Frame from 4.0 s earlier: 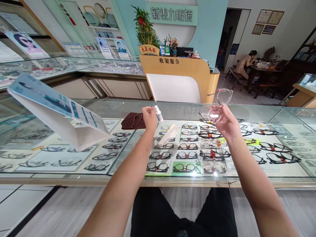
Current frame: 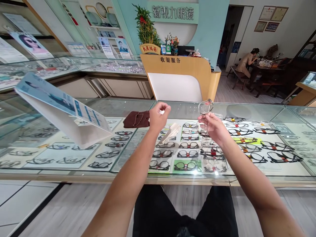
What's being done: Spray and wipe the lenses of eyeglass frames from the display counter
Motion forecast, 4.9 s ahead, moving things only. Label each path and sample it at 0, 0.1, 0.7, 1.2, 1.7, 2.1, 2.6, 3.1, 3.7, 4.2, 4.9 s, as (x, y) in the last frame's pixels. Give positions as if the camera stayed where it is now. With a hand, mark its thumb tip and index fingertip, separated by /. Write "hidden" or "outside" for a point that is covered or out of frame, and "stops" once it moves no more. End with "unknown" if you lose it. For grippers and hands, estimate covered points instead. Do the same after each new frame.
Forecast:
cream lens cloth: (170, 133) (170, 133) (170, 133) (170, 133) (170, 133) (171, 132) (185, 123) (199, 124) (198, 129) (193, 129) (191, 125)
left hand: (163, 104)/(162, 107) (173, 109)/(171, 112) (175, 117)/(173, 121) (176, 123)/(171, 126) (172, 131)/(171, 130) (174, 124)/(171, 125) (182, 112)/(176, 116) (197, 128)/(196, 131) (205, 129)/(201, 122) (202, 127)/(200, 128) (202, 126)/(197, 129)
right hand: (204, 115)/(207, 118) (205, 115)/(208, 118) (205, 115)/(208, 118) (206, 115)/(208, 118) (206, 115)/(208, 118) (206, 115)/(208, 118) (207, 114)/(208, 118) (208, 113)/(209, 118) (203, 118)/(205, 122) (201, 118)/(203, 122) (199, 120)/(201, 128)

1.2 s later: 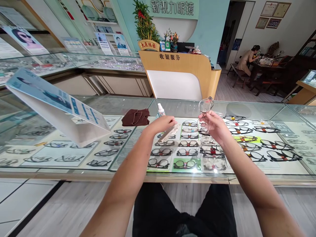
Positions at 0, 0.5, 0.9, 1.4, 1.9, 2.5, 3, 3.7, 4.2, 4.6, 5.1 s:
clear-framed eyeglasses: (205, 113) (205, 113) (205, 113) (207, 113) (210, 111) (204, 113) (200, 113) stops
cream lens cloth: (169, 132) (169, 132) (170, 131) (185, 122) (199, 123) (197, 127) (193, 127) (191, 124) stops
left hand: (175, 122)/(170, 125) (171, 130)/(170, 129) (173, 123)/(170, 124) (181, 111)/(175, 115) (196, 127)/(195, 130) (204, 128)/(200, 121) (202, 126)/(200, 127) (202, 125)/(196, 128) (202, 124)/(196, 125) (203, 127)/(199, 126) (203, 123)/(197, 123)
right hand: (206, 114)/(208, 117) (206, 114)/(208, 117) (206, 114)/(208, 117) (207, 113)/(208, 117) (208, 112)/(209, 116) (202, 117)/(204, 121) (200, 116)/(202, 120) (198, 119)/(201, 127) (200, 116)/(200, 121) (198, 118)/(197, 119) (197, 119)/(196, 120)

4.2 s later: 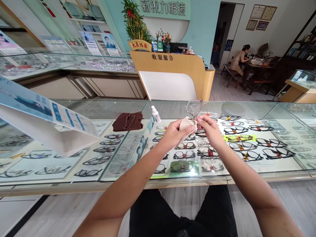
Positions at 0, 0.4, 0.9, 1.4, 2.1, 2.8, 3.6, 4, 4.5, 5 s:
clear-framed eyeglasses: (194, 115) (195, 116) (195, 116) (195, 117) (197, 116) (187, 125) (185, 124) (185, 125) (185, 124) (188, 125)
cream lens cloth: (186, 126) (189, 129) (187, 129) (190, 134) (189, 136) (180, 127) (181, 126) (182, 127) (182, 125) (185, 127)
left hand: (198, 126)/(192, 127) (200, 129)/(195, 128) (199, 125)/(193, 125) (195, 125)/(193, 133) (190, 119)/(194, 128) (175, 109)/(181, 120) (193, 125)/(185, 125) (192, 126)/(184, 122) (194, 128)/(185, 125) (187, 121)/(187, 124)
right hand: (196, 118)/(196, 123) (194, 120)/(193, 121) (193, 121)/(192, 123) (197, 119)/(197, 122) (195, 121)/(194, 125) (189, 128)/(190, 133) (186, 131)/(187, 137) (187, 129)/(188, 135) (186, 132)/(186, 138) (190, 129)/(192, 135)

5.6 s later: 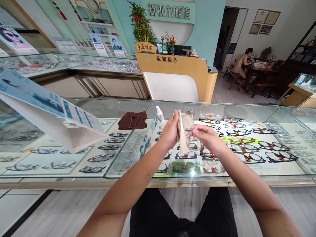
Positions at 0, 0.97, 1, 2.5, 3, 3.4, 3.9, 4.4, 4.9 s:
clear-framed eyeglasses: (189, 126) (190, 124) (190, 124) (216, 111) (211, 117) (205, 121) (198, 137) (197, 128) (186, 98)
cream lens cloth: (185, 130) (185, 126) (185, 126) hidden (172, 133) stops
left hand: (179, 107)/(185, 120) (175, 110)/(184, 105) (175, 110)/(183, 104) (178, 118)/(178, 120) (181, 116)/(173, 116) (180, 117)/(171, 116) (201, 152)/(193, 120) (196, 137)/(180, 116) (185, 111)/(154, 83)
right hand: (192, 130)/(194, 135) (192, 131)/(190, 133) (192, 132)/(190, 134) (218, 113)/(216, 119) (215, 118)/(211, 123) (209, 124)/(204, 126) (204, 139)/(207, 143) (216, 116)/(219, 112) (223, 100)/(229, 96)

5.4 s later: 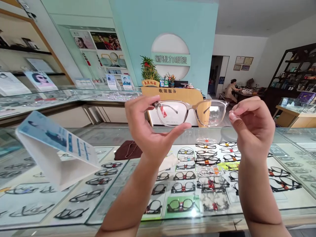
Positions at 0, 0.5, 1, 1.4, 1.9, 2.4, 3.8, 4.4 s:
clear-framed eyeglasses: (192, 113) (189, 111) (190, 111) (192, 112) (191, 112) (191, 109) (194, 104) (194, 103)
left hand: (192, 126)/(160, 99) (187, 123)/(162, 98) (188, 121)/(167, 101) (190, 120)/(169, 102) (190, 119)/(169, 103) (187, 118)/(168, 100) (187, 116)/(170, 93) (188, 119)/(163, 89)
right hand: (229, 114)/(235, 117) (223, 115)/(228, 119) (232, 118)/(229, 112) (230, 118)/(225, 112) (234, 121)/(225, 117) (211, 118)/(218, 100) (207, 114)/(216, 96) (205, 115)/(217, 91)

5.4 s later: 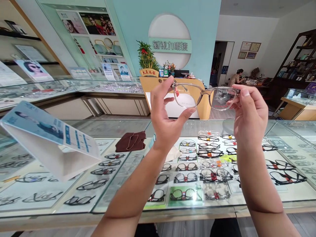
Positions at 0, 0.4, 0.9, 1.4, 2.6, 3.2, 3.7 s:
clear-framed eyeglasses: (205, 96) (206, 97) (208, 98) (205, 100) (198, 96) (213, 114) (212, 114)
left hand: (197, 113)/(171, 78) (195, 115)/(171, 79) (200, 116)/(174, 84) (198, 119)/(174, 84) (172, 93)/(178, 89) (186, 97)/(200, 105) (192, 97)/(203, 112)
right hand: (242, 88)/(233, 89) (244, 86)/(229, 88) (244, 87)/(233, 89) (242, 87)/(232, 91) (232, 99)/(218, 94) (199, 120)/(199, 99) (200, 122)/(199, 106)

